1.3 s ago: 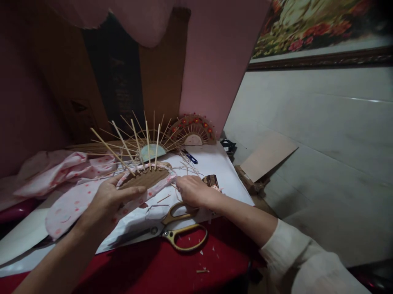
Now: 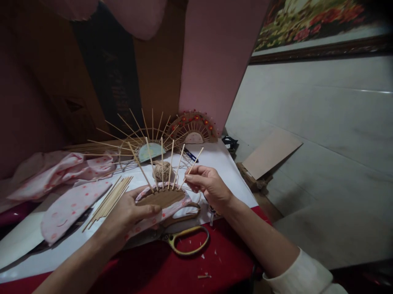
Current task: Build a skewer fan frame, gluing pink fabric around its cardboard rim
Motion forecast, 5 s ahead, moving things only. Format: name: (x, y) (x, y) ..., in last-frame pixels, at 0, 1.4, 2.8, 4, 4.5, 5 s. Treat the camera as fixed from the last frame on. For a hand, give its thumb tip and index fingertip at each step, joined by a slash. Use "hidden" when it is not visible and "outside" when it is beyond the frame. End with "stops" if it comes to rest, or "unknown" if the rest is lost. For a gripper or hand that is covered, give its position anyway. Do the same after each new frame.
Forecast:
wooden skewer: (192, 167) (189, 175) (191, 166) (188, 166) (199, 168) (203, 173)
right hand: (186, 176)/(187, 176) (182, 176)/(186, 179) (178, 186)/(179, 186) (181, 179)/(176, 176) (222, 152)/(215, 150) (218, 154)/(215, 153)

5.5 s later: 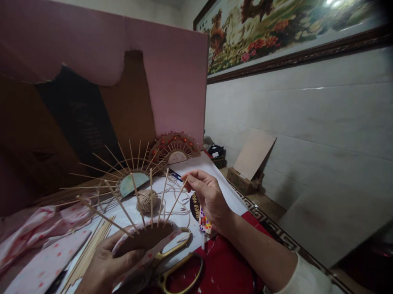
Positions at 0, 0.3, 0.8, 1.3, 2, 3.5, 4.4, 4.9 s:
wooden skewer: (176, 200) (176, 202) (175, 204) (173, 206) (170, 196) (176, 204) (169, 202) (163, 194)
left hand: (148, 243)/(154, 228) (148, 244)/(155, 226) (149, 244)/(157, 221) (151, 248)/(154, 224) (145, 240)/(145, 224) (152, 249)/(155, 232) (148, 246)/(151, 234) (145, 240)/(139, 234)
right hand: (188, 176)/(183, 179) (190, 177)/(182, 179) (188, 178)/(183, 179) (183, 181)/(178, 186) (192, 180)/(184, 187) (167, 210)/(171, 211) (175, 191)/(167, 203) (206, 171)/(204, 175)

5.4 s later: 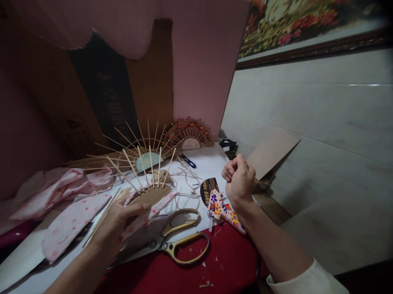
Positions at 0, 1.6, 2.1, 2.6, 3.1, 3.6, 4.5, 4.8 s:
cardboard fan base with pink fabric rim and skewers: (149, 198) (153, 201) (155, 205) (153, 204) (154, 202) (159, 210) (163, 212) (162, 214)
wooden skewer: (170, 167) (175, 172) (181, 175) (179, 175) (178, 176) (188, 181) stops
left hand: (152, 205)/(146, 200) (158, 207)/(153, 196) (159, 211)/(158, 199) (159, 210)/(159, 194) (157, 208)/(156, 191) (162, 216)/(163, 204) (166, 219)/(168, 206) (167, 219)/(169, 207)
right hand: (239, 152)/(237, 168) (245, 149)/(247, 158) (184, 185)/(181, 188) (191, 180)/(192, 187) (215, 161)/(216, 162) (186, 176)/(188, 183) (185, 178)/(189, 187) (185, 178)/(189, 186)

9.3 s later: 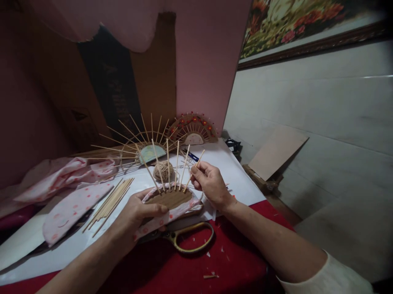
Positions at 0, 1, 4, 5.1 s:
cardboard fan base with pink fabric rim and skewers: (168, 202) (168, 202) hidden (158, 189)
wooden skewer: (194, 171) (194, 172) hidden (178, 155)
right hand: (190, 167)/(195, 175) (190, 167)/(194, 176) (197, 162)/(199, 173) (188, 178)/(189, 175)

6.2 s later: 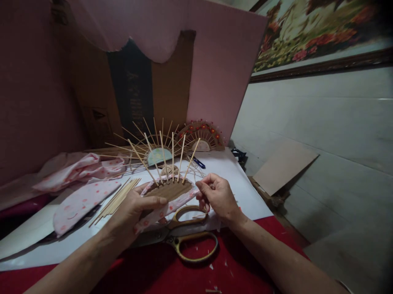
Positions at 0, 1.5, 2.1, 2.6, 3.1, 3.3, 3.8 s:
right hand: (195, 180)/(200, 186) (202, 173)/(203, 188) (206, 170)/(206, 187) (198, 177)/(201, 182) (201, 182)/(200, 180) (196, 179)/(199, 180) (201, 177)/(203, 179)

